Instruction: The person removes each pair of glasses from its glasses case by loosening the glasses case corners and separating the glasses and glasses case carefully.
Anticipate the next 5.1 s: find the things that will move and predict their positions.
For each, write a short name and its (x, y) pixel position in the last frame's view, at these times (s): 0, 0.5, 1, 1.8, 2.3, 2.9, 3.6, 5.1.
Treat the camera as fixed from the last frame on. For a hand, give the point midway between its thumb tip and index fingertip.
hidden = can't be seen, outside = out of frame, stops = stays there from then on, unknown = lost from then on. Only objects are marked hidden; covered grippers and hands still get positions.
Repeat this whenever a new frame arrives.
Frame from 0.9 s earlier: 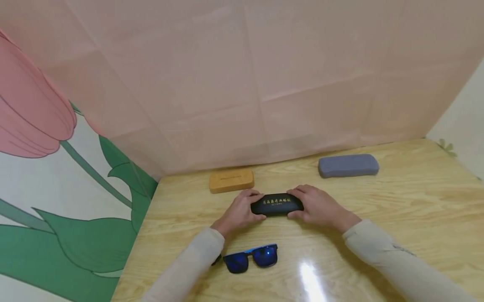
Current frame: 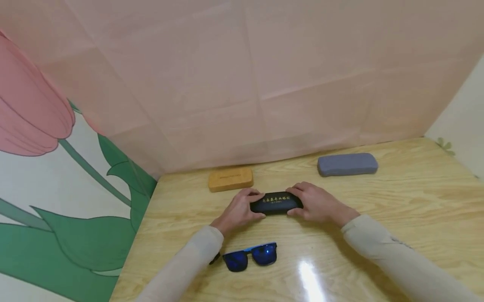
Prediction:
right hand: (297, 202) (296, 201) (296, 197) (295, 194) (294, 189) (294, 188) (288, 199) (288, 200)

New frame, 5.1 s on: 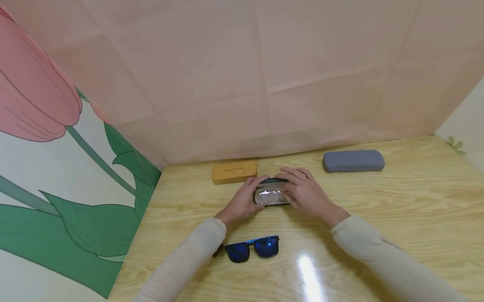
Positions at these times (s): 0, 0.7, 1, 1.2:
clear wire-frame glasses: (278, 195) (276, 198) (278, 207) (278, 211)
right hand: (292, 195) (291, 199) (290, 206) (290, 209)

